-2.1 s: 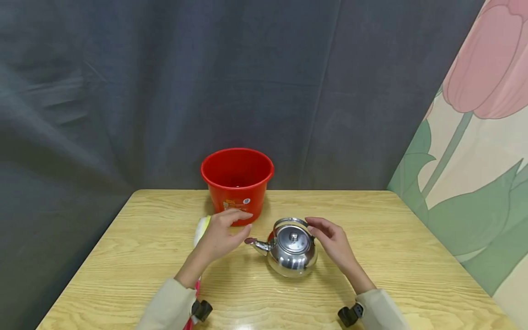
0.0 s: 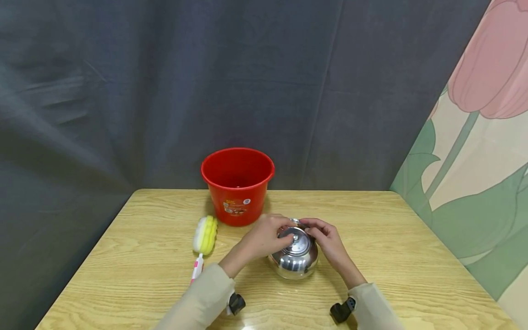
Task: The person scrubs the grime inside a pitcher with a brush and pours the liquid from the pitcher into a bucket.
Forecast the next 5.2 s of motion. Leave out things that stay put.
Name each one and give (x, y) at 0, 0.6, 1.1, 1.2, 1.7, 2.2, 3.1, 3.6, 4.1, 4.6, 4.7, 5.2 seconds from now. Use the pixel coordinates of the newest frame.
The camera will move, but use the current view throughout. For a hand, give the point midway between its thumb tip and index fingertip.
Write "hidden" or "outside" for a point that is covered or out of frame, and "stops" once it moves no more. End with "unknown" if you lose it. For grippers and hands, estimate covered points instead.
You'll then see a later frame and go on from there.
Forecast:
round steel teapot lid: (296, 241) (298, 241) (298, 242) (298, 241) (298, 242) (298, 242) (297, 241) (297, 240) (291, 239) (279, 241) (276, 244) (267, 250)
left hand: (301, 232) (305, 235) (306, 239) (306, 239) (305, 241) (306, 242) (305, 239) (305, 239) (298, 237) (286, 239) (283, 241) (273, 250)

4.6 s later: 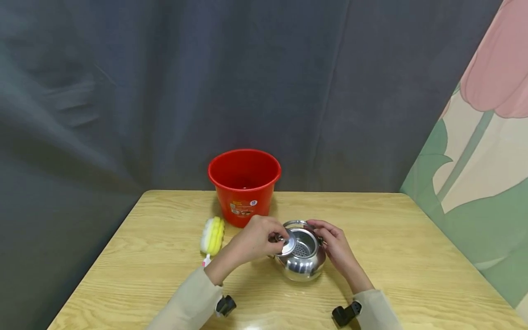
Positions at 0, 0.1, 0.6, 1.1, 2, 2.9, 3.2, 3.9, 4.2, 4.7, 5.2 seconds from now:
round steel teapot lid: (285, 243) (282, 246) (273, 251) (264, 262) (253, 274) (248, 277) (247, 277) (245, 280) stops
left hand: (292, 241) (290, 243) (279, 252) (269, 262) (260, 277) (255, 280) (254, 281) (252, 284) stops

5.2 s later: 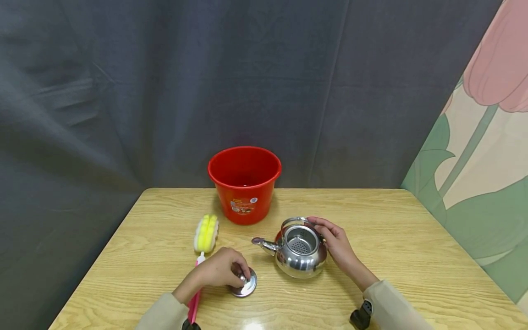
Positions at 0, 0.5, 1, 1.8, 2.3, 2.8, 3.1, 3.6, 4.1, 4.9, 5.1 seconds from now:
left hand: (251, 281) (251, 272) (272, 255) (295, 250) (307, 248) (314, 247) (317, 247) (321, 249) (318, 253) (317, 258) (318, 258)

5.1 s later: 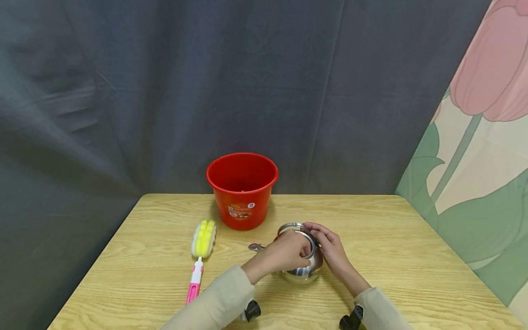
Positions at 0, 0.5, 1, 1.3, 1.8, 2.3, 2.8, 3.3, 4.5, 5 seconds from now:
perforated steel tea strainer: (306, 247) (305, 246) (303, 244) (302, 241) (302, 240) (303, 240) (303, 239) (302, 240) (298, 236) (292, 232)
left hand: (315, 261) (312, 258) (312, 258) (312, 254) (314, 253) (316, 252) (315, 253) (315, 251) (311, 248) (305, 245)

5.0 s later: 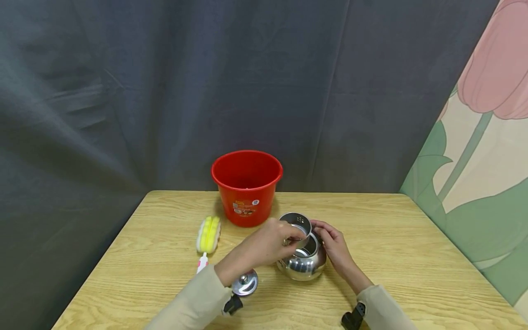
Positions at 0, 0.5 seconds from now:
perforated steel tea strainer: (296, 229) (285, 227)
left hand: (309, 242) (299, 240)

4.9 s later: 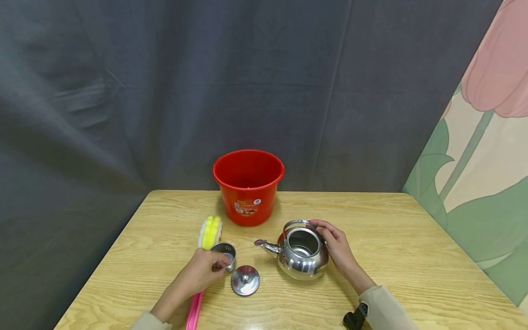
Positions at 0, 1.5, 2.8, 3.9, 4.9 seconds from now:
perforated steel tea strainer: (223, 258) (218, 267) stops
yellow sponge brush with pink handle: (206, 246) (206, 246) (202, 260) (198, 251) (192, 248)
left hand: (234, 269) (228, 279) (195, 292) (184, 283) (173, 279)

